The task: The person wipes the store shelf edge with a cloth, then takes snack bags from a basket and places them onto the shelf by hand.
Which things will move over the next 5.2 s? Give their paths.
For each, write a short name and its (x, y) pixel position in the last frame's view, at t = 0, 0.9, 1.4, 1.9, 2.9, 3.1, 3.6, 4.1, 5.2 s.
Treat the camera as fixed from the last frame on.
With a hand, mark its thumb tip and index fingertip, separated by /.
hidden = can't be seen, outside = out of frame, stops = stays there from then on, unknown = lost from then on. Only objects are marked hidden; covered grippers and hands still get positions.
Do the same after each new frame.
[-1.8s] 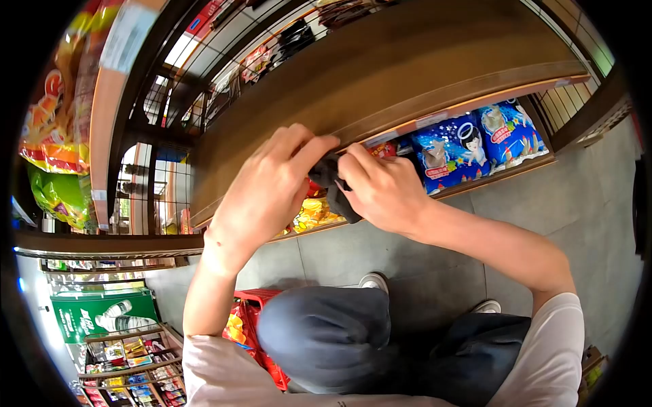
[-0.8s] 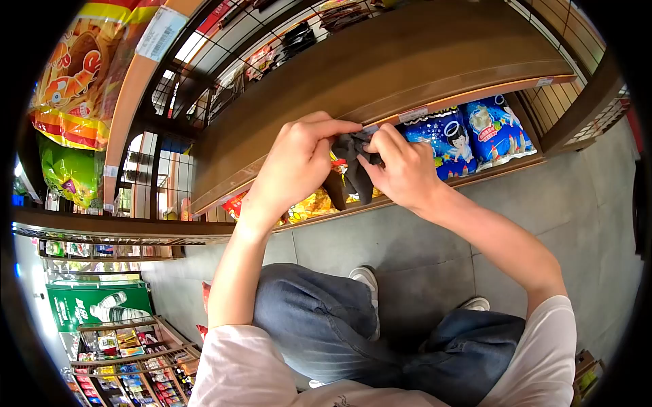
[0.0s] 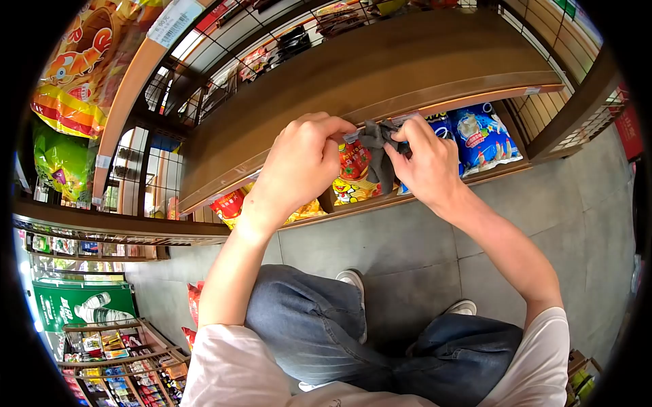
dark gray cloth: (379, 151) (395, 146) (410, 141) (431, 134) (476, 123) (479, 126) (486, 132) (503, 122) (536, 114)
left hand: (325, 138)/(345, 129) (368, 141)/(398, 116) (360, 137)/(395, 113) (365, 143)/(397, 114) (387, 132)/(408, 107) (489, 99)/(501, 83) (520, 87)/(528, 83) (510, 76)/(519, 81) (526, 81)/(525, 85)
right hand: (388, 146)/(400, 139) (402, 140)/(420, 135) (423, 134)/(436, 130) (440, 129)/(455, 126) (482, 112)/(490, 108) (485, 112)/(490, 105) (492, 108)/(504, 104) (512, 106)/(518, 99) (547, 98)/(552, 93)

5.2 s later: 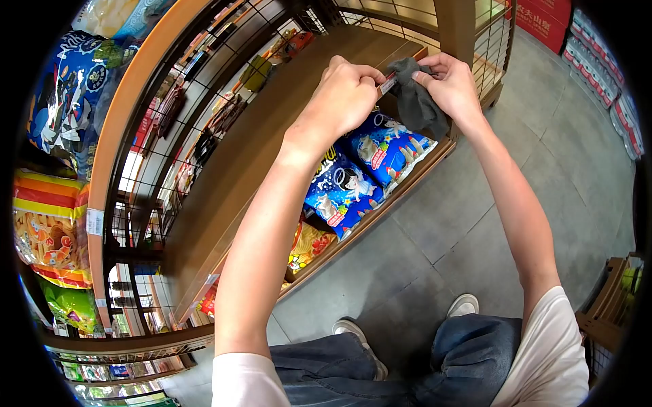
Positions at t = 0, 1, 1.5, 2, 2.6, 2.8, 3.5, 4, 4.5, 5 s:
dark gray cloth: (415, 97) (405, 76) (410, 80) (425, 77) (431, 38) (439, 28) (412, 45) (422, 84) (422, 84) (418, 92)
left hand: (369, 82)/(379, 82) (374, 89)/(376, 81) (374, 93)/(378, 81) (379, 116)/(380, 86) (383, 123)/(378, 86) (382, 124)/(377, 86) stops
right hand: (416, 73)/(420, 64) (417, 69)/(419, 52) (429, 61)/(424, 55) (440, 43)/(438, 34) (434, 28)/(436, 14) (447, 7)/outside (419, 61)/(415, 42) (425, 62)/(419, 46) (422, 65)/(413, 49) (416, 67)/(402, 54)

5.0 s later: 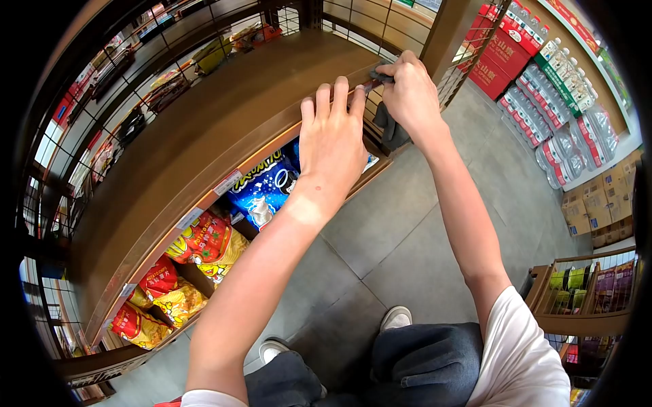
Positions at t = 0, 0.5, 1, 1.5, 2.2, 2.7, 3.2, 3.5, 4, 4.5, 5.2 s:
dark gray cloth: (386, 105) (383, 106) (389, 112) (385, 113) (368, 102) (398, 89) (341, 95) (323, 102) (326, 100) (332, 104) (300, 109)
left hand: (346, 129)/(357, 90) (347, 130)/(358, 91) (347, 129)/(357, 91) (344, 131)/(353, 94) (273, 144)/(283, 113) (276, 143)/(283, 117) (276, 144)/(283, 118) (276, 144)/(282, 118) (276, 145)/(282, 117) (277, 145)/(281, 119) (248, 164)/(244, 139)
right hand: (392, 82)/(381, 68) (388, 85)/(374, 72) (384, 80)/(365, 71) (384, 87)/(360, 76) (378, 92)/(360, 81) (399, 68)/(379, 56) (360, 100)/(338, 85) (347, 117)/(326, 104) (343, 115)/(330, 107) (352, 112)/(332, 101) (314, 131)/(314, 126)

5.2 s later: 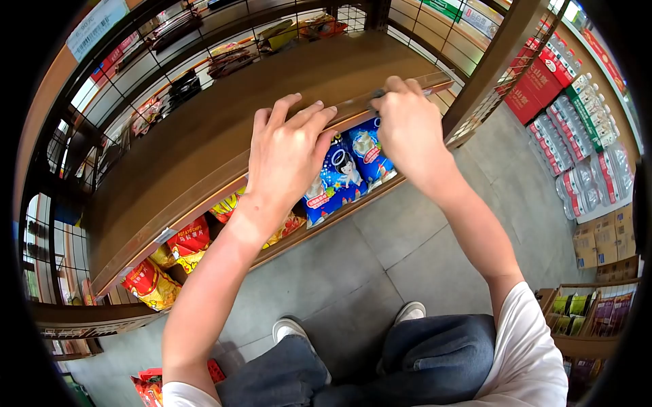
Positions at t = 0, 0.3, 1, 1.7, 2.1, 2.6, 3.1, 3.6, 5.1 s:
dark gray cloth: (378, 98) (355, 108) (335, 115) (347, 111) (327, 134) (313, 154) (327, 150) (334, 153) (320, 151)
left hand: (327, 133)/(330, 111) (326, 133)/(330, 111) (292, 149)/(294, 121) (291, 149)/(293, 123) (292, 149)/(294, 123) (293, 149)/(294, 124) (286, 148)/(292, 123) (295, 144)/(291, 123) (293, 156)/(298, 142)
right hand: (387, 118)/(387, 114) (372, 130)/(372, 123) (351, 131)/(347, 127) (367, 125)/(353, 115) (338, 136)/(324, 124) (320, 143)/(307, 130) (333, 138)/(323, 126) (339, 132)/(322, 119) (328, 140)/(316, 125)

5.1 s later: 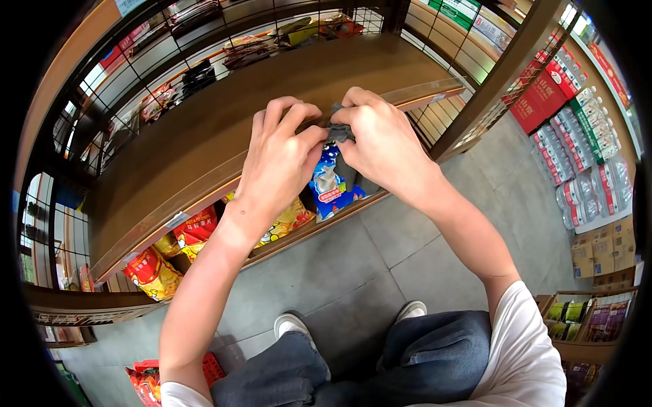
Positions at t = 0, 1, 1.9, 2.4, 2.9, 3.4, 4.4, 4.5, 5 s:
dark gray cloth: (342, 144) (353, 150) (306, 159) (315, 160) (309, 164) (287, 175) (291, 201) (281, 206) (255, 172)
left hand: (315, 147)/(322, 134) (279, 156)/(281, 131) (268, 168)/(274, 156) (274, 168)/(271, 158) (273, 171)/(272, 155) (263, 176)/(264, 163) (316, 204)/(276, 148) (296, 203)/(275, 156) (257, 180)/(249, 145)
right hand: (351, 134)/(340, 119) (364, 115)/(354, 99) (311, 163)/(309, 141) (318, 147)/(313, 134) (310, 152)/(303, 138) (287, 154)/(281, 143) (292, 173)/(293, 144) (304, 180)/(288, 148) (292, 176)/(279, 156)

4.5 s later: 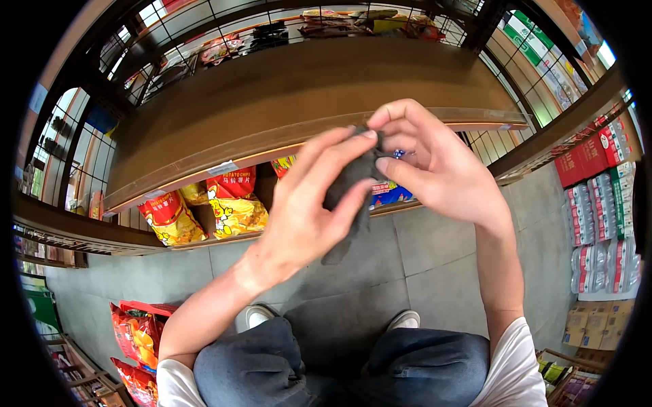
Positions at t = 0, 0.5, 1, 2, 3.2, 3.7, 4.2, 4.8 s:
dark gray cloth: (350, 185) (330, 143) (333, 139) (299, 142) (272, 151) (276, 147) (271, 150) (266, 157)
left hand: (364, 186)/(362, 134) (328, 151)/(333, 114) (333, 154)/(345, 123) (301, 159)/(309, 129) (270, 168)/(271, 137) (275, 170)/(270, 137) (271, 172)/(269, 141) (258, 177)/(264, 148)
right hand: (382, 166)/(374, 129) (358, 159)/(354, 135) (362, 151)/(358, 133) (360, 148)/(351, 132) (360, 143)/(352, 120) (313, 152)/(284, 123) (312, 153)/(285, 125) (309, 154)/(287, 137)

